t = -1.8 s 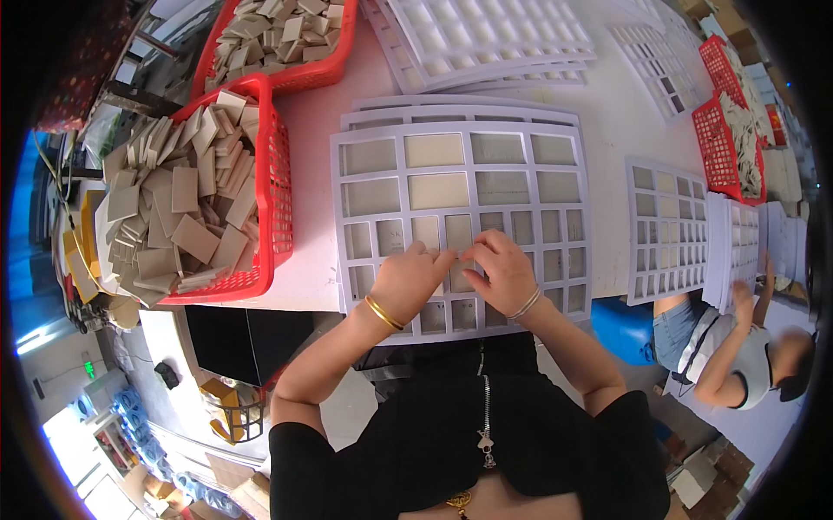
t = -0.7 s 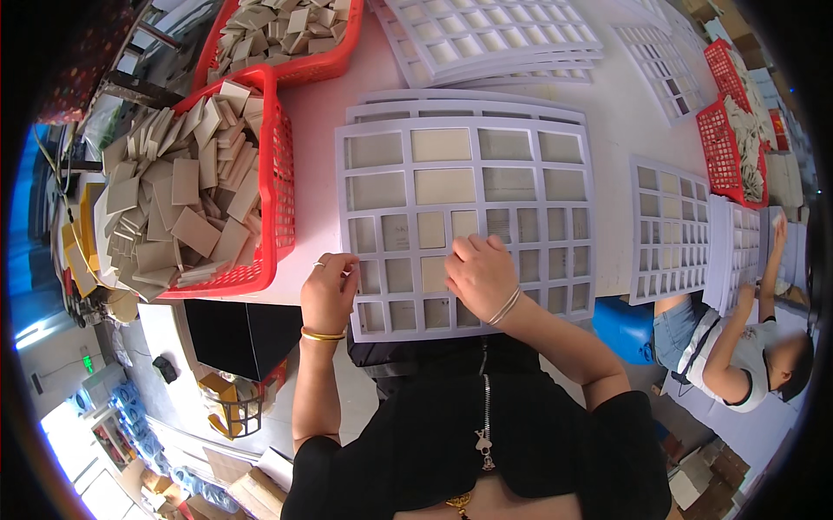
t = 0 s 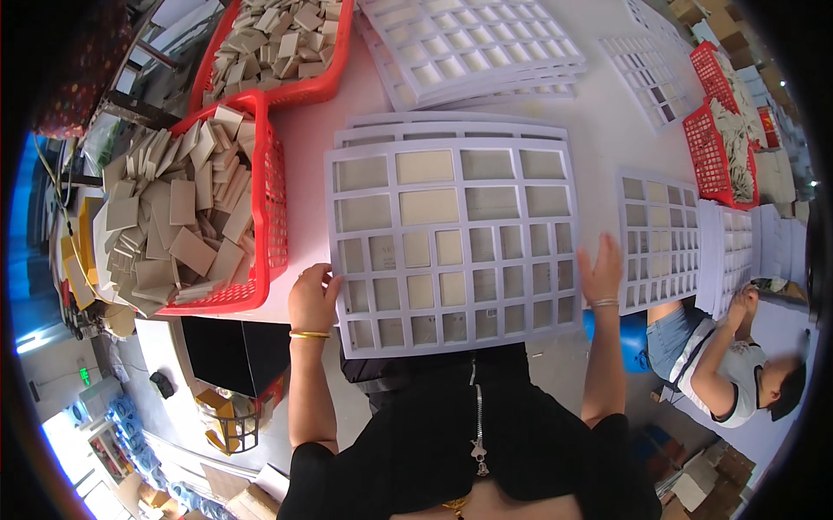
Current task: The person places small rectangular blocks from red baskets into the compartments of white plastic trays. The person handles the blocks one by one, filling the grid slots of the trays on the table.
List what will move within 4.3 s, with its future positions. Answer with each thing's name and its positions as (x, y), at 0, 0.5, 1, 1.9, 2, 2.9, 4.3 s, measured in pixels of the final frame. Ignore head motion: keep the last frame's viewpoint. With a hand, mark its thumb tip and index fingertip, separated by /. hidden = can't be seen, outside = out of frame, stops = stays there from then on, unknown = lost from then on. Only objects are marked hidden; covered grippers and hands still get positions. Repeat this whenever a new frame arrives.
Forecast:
white grid tray: (456, 244) (455, 241) (592, 219) (658, 238) stops
small beige block: (420, 291) (421, 294) (557, 260) hidden hidden hidden hidden
small beige block: (452, 289) (453, 290) (583, 261) hidden hidden hidden hidden
large beige block: hidden hidden hidden hidden hidden (220, 190) (440, 186)
left hand: (340, 279)/(329, 267) (321, 286)/(313, 270) (479, 246)/(481, 218) (252, 232)/(235, 212) (260, 233)/(241, 210) (223, 209)/(216, 209) (423, 203)/(429, 187)
right hand: (579, 252)/(597, 234) (570, 261)/(579, 247) (692, 248)/(689, 241) (572, 171)/(573, 150) (549, 171)/(547, 150) (502, 219)/(496, 203) (515, 138)/(519, 121)

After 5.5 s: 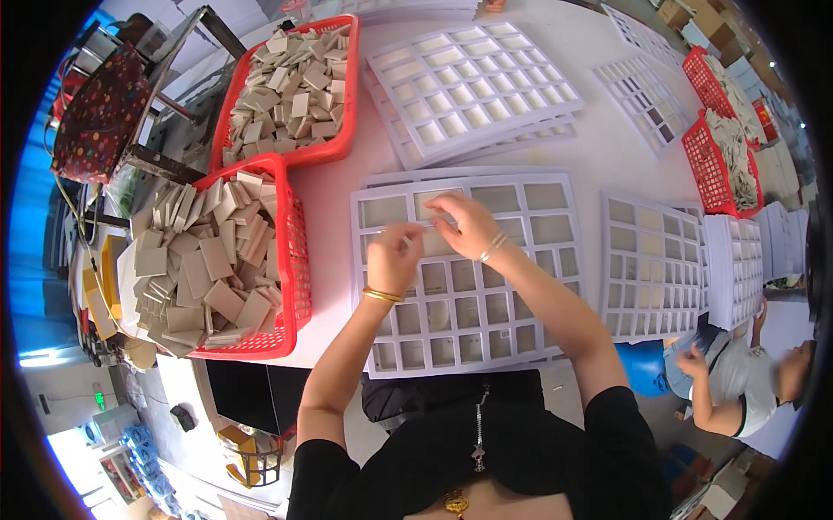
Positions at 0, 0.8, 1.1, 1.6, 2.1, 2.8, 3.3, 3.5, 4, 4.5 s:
small beige block: hidden hidden hidden hidden hidden hidden (482, 188) (479, 249) (412, 328) (439, 312)
small beige block: hidden hidden hidden hidden hidden hidden (494, 184) (499, 245) (476, 320) (466, 311)
left hand: (418, 234)/(418, 234) (426, 265)/(408, 254) (425, 274)/(424, 264) (427, 280)/(431, 280) (373, 122)/(371, 115) (302, 94)/(300, 91) (484, 182)/(483, 172) (488, 250)/(492, 246) (414, 324)/(408, 315) (429, 308)/(437, 297)
right hand: (430, 227)/(432, 208) (462, 276)/(463, 252) (485, 262)/(483, 252) (472, 271)/(465, 266) (472, 289)/(472, 287) (468, 298)/(468, 292) (486, 212)/(506, 176) (492, 259)/(497, 233) (486, 319)/(483, 307) (477, 311)/(472, 297)

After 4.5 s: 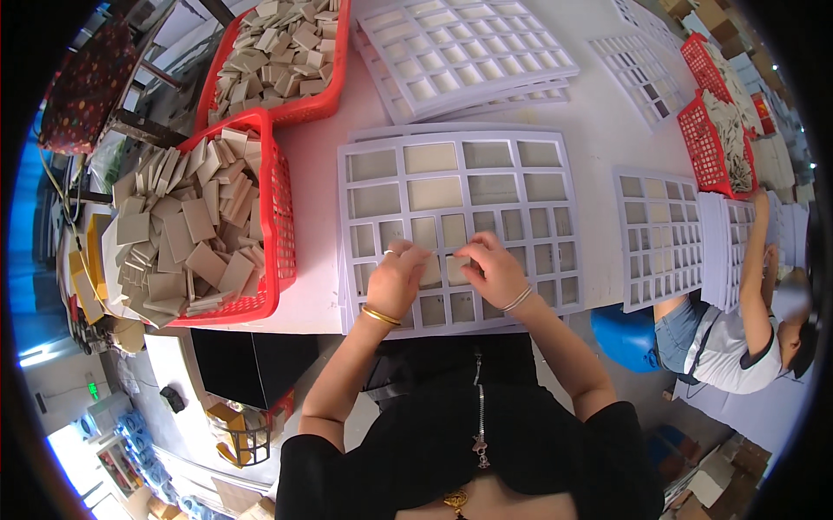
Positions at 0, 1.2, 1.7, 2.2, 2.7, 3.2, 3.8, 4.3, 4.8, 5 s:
white grid tray: (458, 230) (461, 229) (495, 225) (654, 218) (656, 248) (656, 248) (656, 248) hidden hidden hidden
large beige block: (433, 194) (435, 192) (474, 195) (660, 185) hidden hidden hidden hidden hidden hidden
large beige block: (429, 157) (430, 158) (472, 149) (660, 151) hidden hidden hidden hidden hidden hidden
small beige block: (423, 233) (423, 232) (454, 240) (648, 219) hidden hidden hidden hidden hidden hidden
small beige block: (453, 230) (452, 230) (486, 239) (667, 225) hidden hidden hidden hidden hidden hidden
small beige block: (428, 270) (427, 274) (452, 281) (641, 256) hidden hidden hidden hidden hidden hidden
small beige block: (457, 269) (457, 270) (483, 279) (662, 261) hidden hidden hidden hidden hidden hidden
large beige block: hidden hidden hidden hidden hidden (261, 257) (316, 237) (438, 186) (442, 180) (440, 178)
large beige block: hidden hidden hidden hidden hidden hidden (325, 229) (520, 174) (534, 132) (484, 125)
left hand: (418, 266)/(426, 255) (361, 285)/(343, 261) (365, 290)/(348, 277) (581, 271)/(582, 217) (315, 207)/(319, 189) (260, 261)/(260, 248) (311, 246)/(285, 239) (412, 199)/(403, 180) (418, 181)/(417, 168) (420, 190)/(432, 176)
right hand: (468, 270)/(463, 255) (568, 255)/(584, 240) (602, 248)/(616, 237) (733, 255)/(734, 251) (665, 186)/(677, 171) (516, 176)/(515, 146) (395, 270)/(394, 224) (518, 194)/(521, 183) (542, 156)/(547, 143) (498, 139)/(500, 125)

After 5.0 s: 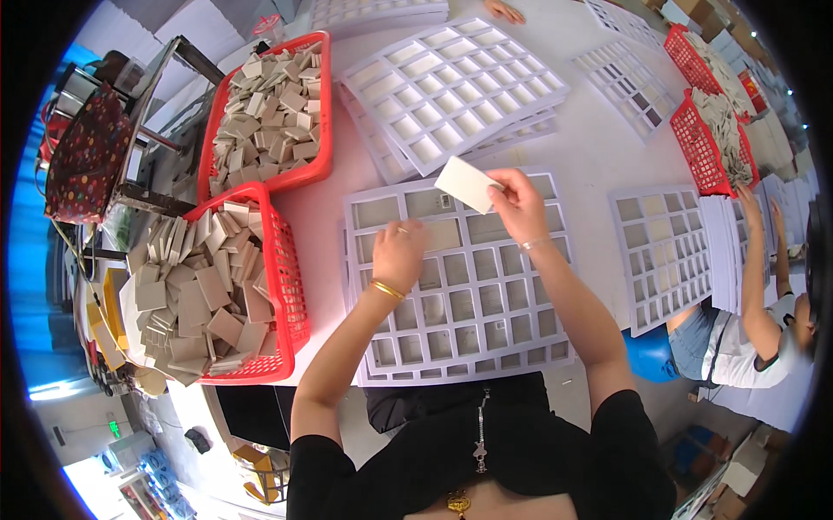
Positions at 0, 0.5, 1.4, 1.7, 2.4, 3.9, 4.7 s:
large beige block: (469, 185) (432, 202) stops
small beige block: hidden hidden hidden hidden hidden (456, 268) (429, 273)
small beige block: hidden hidden hidden hidden hidden (397, 280) (391, 310)
left hand: (418, 246)/(428, 231) (416, 265)/(425, 253) (359, 184)/(361, 181) (287, 161)/(275, 134) (266, 111)/(260, 108) (409, 289)/(420, 293) (393, 309)/(393, 293)
right hand: (488, 189)/(489, 174) (448, 189)/(443, 185) (449, 215)/(441, 216) (443, 222)/(436, 223) (443, 218)/(435, 219) (463, 262)/(465, 253) (430, 267)/(427, 259)

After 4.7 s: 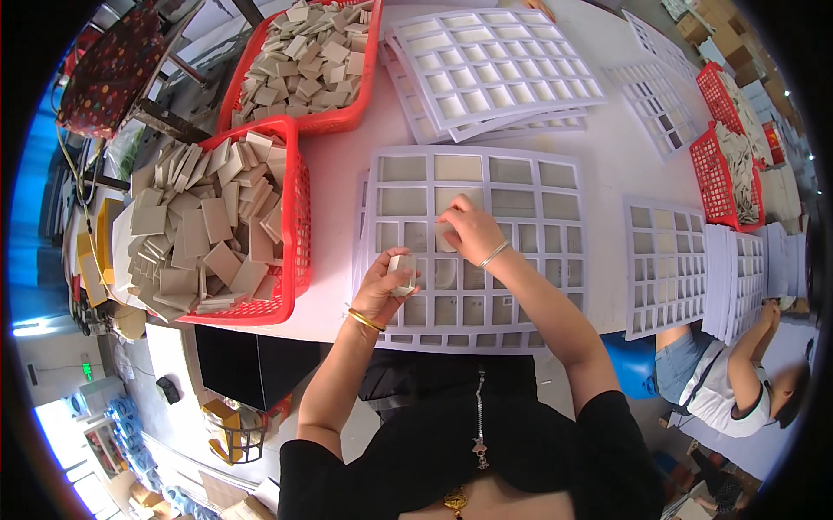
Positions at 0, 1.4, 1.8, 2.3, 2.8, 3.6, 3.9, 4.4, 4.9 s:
white grid tray: (478, 239) (478, 239) (478, 239) (478, 239) (478, 239) (478, 239) (475, 241) (547, 236) (637, 277)
large beige block: (456, 199) (456, 199) (456, 199) (456, 199) (456, 199) (456, 199) (457, 200) (539, 196) (639, 253)
large beige block: (458, 168) (458, 168) (458, 168) (458, 168) (458, 168) (458, 168) (456, 166) (541, 147) (640, 227)
small beige block: (445, 238) (473, 234) (473, 234) (473, 234) (473, 234) (473, 234) (473, 237) (552, 243) hidden
small beige block: (404, 266) (447, 236) (446, 234) (445, 235) (443, 236) (443, 236) (441, 236) (515, 241) hidden
small beige block: hidden (438, 268) (490, 231) (454, 269) (444, 273) (444, 273) (440, 273) (512, 282) hidden
small beige block: hidden (473, 274) (473, 274) (473, 274) (473, 274) (473, 274) (470, 273) (545, 283) hidden
left hand: (405, 266)/(406, 252) (439, 274)/(431, 253) (423, 255)/(450, 236) (425, 251)/(453, 247) (362, 255)/(365, 233) (366, 258)/(356, 249) (367, 257)/(357, 251) (424, 272)/(418, 257) (512, 272)/(515, 264)
right hand: (445, 233)/(444, 224) (466, 261)/(468, 250) (497, 230)/(500, 218) (461, 262)/(463, 255) (451, 269)/(451, 269) (525, 242)/(522, 224) (575, 259)/(585, 251) (659, 274)/(657, 266) (722, 266)/(735, 262)

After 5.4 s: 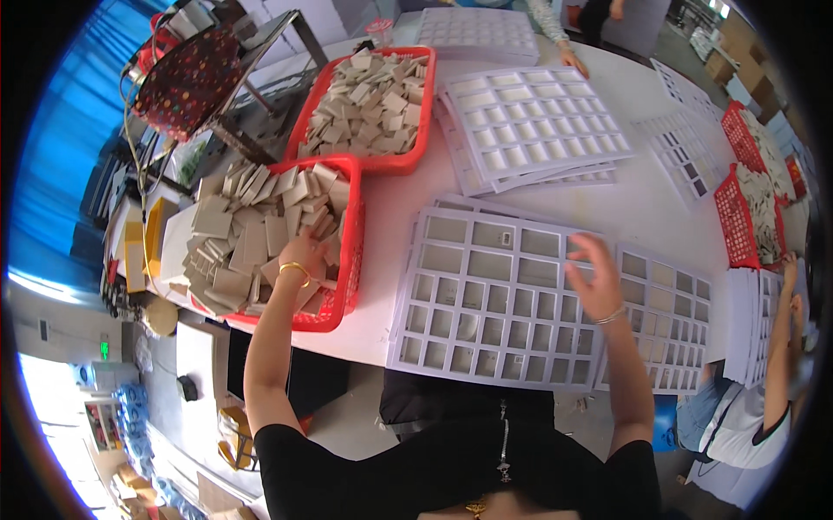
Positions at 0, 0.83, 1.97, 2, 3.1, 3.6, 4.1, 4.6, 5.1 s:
large beige block: hidden (436, 288) (493, 265) stops
large beige block: hidden (444, 280) (545, 243) (537, 241) (492, 238) stops
small beige block: hidden hidden hidden hidden (452, 287) (466, 286) (463, 296) (473, 298) (475, 297)
small beige block: hidden hidden hidden hidden (455, 292) (477, 290) (520, 277) (499, 303) (500, 302)
left hand: (325, 246)/(310, 234) (412, 300)/(407, 283) (472, 259)/(479, 252) (472, 261)/(478, 254) (444, 272)/(447, 267) (474, 277)/(475, 272) (462, 286)/(461, 282) (467, 293)/(472, 294) (408, 257)/(413, 250)
right hand: (569, 266)/(575, 238) (473, 308)/(483, 266) (567, 254)/(571, 244) (561, 249)/(564, 240) (515, 249)/(508, 242) (482, 301)/(474, 271) (525, 278)/(537, 268) (506, 302)/(506, 290) (511, 307)/(509, 305)

